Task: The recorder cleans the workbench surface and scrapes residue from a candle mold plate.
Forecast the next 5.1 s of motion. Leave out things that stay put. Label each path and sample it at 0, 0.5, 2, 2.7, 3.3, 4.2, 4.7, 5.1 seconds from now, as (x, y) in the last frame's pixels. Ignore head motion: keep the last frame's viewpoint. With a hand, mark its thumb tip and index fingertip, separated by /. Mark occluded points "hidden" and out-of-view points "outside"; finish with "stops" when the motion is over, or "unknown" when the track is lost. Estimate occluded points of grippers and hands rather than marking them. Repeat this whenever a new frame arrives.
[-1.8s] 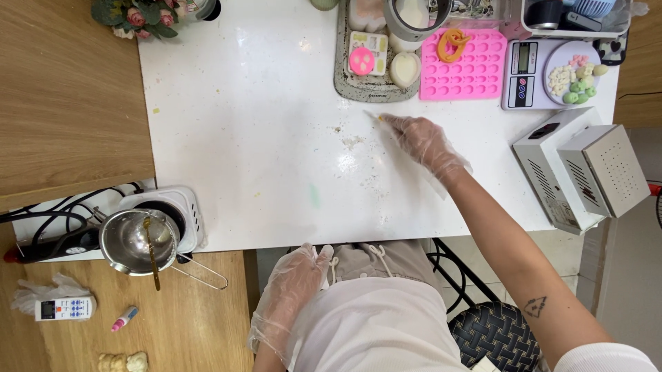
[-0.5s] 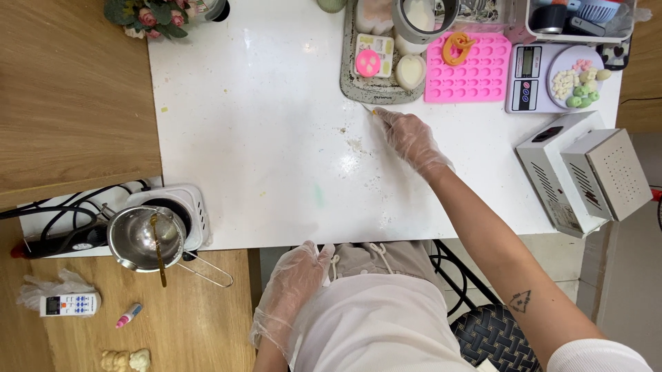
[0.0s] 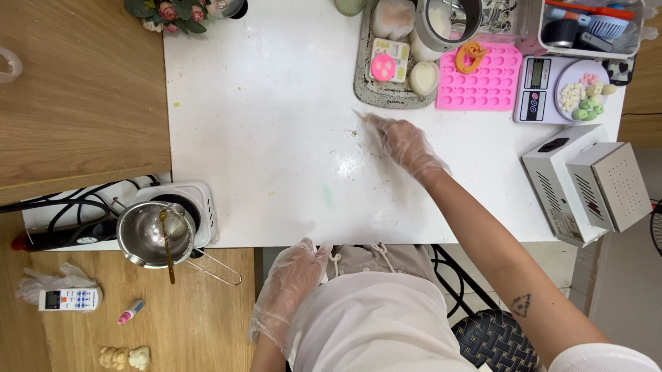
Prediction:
small scraper blade: (362, 117) (370, 113) (363, 141) (387, 127) (399, 139) (380, 145) (476, 126) (392, 142)
right hand: (376, 126)/(373, 119) (379, 119)/(375, 110) (385, 150)/(372, 135) (398, 141)/(388, 125) (412, 154)/(404, 141) (398, 158)/(391, 139) (479, 135)/(477, 129) (406, 156)/(399, 144)

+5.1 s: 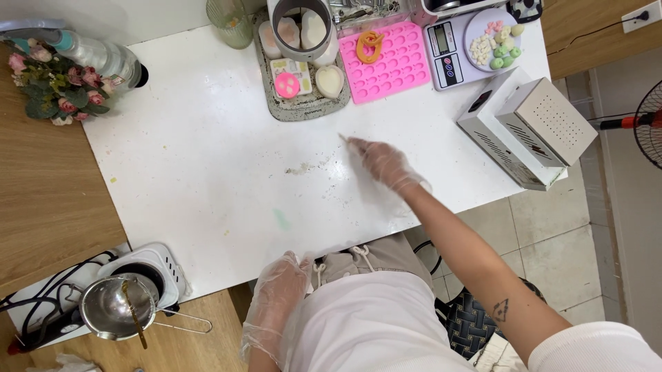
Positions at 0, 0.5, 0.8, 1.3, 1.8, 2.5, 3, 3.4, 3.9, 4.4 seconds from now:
small scraper blade: (345, 139) (413, 114) (437, 97) (385, 125) (357, 142) (420, 119) (337, 156) (441, 118) (346, 162) (444, 107)
right hand: (362, 150)/(353, 140) (421, 124)/(417, 120) (442, 104)/(441, 99) (398, 133)/(388, 121) (375, 154)/(363, 141) (429, 130)/(423, 120) (360, 168)/(344, 152) (446, 125)/(444, 118) (371, 173)/(354, 151) (448, 118)/(446, 109)

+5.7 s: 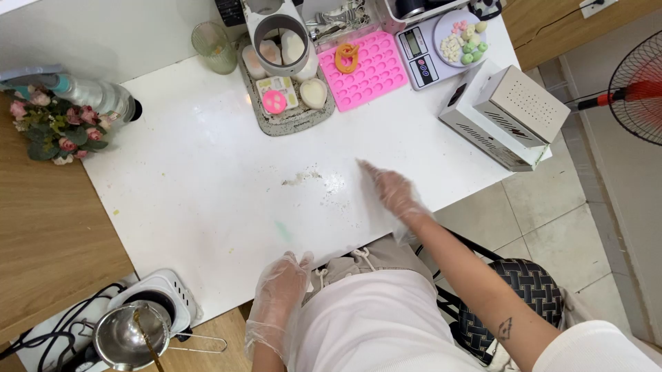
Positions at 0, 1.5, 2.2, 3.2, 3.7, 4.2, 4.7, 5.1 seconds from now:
small scraper blade: (361, 163) (418, 141) (460, 157) (460, 147) (355, 170) (416, 144) (424, 153) (375, 186)
left hand: (309, 258)/(294, 269) (318, 246)/(303, 253) (302, 264)/(313, 250) (308, 258)/(311, 242) (315, 265)/(314, 250) (304, 268)/(303, 258) (308, 262)/(291, 263) (312, 263)/(303, 260)
right hand: (384, 176)/(367, 157) (427, 157)/(420, 140) (462, 167)/(457, 156) (459, 164)/(459, 149) (377, 179)/(363, 160) (422, 152)/(415, 151) (429, 166)/(424, 151) (385, 189)/(376, 193)

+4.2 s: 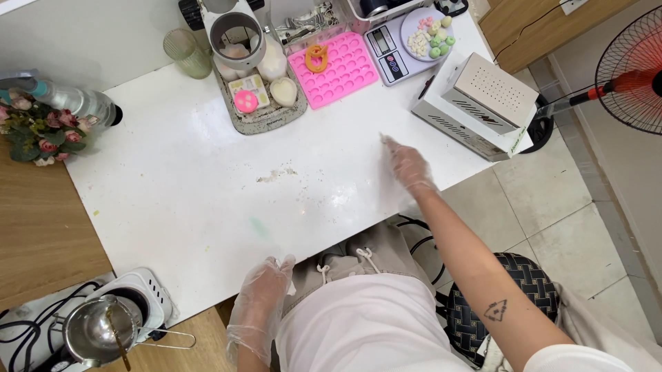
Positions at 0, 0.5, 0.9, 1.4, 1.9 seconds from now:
small scraper blade: (384, 138) (392, 146) (345, 182) (440, 147) (328, 169)
left hand: (281, 271)/(280, 262) (283, 264)/(268, 268) (287, 265)/(279, 264) (277, 268)/(280, 254) (282, 265)/(292, 247)
right hand: (390, 145)/(385, 146) (398, 158)/(392, 144) (354, 183)/(349, 190) (442, 155)/(439, 146) (355, 187)/(338, 161)

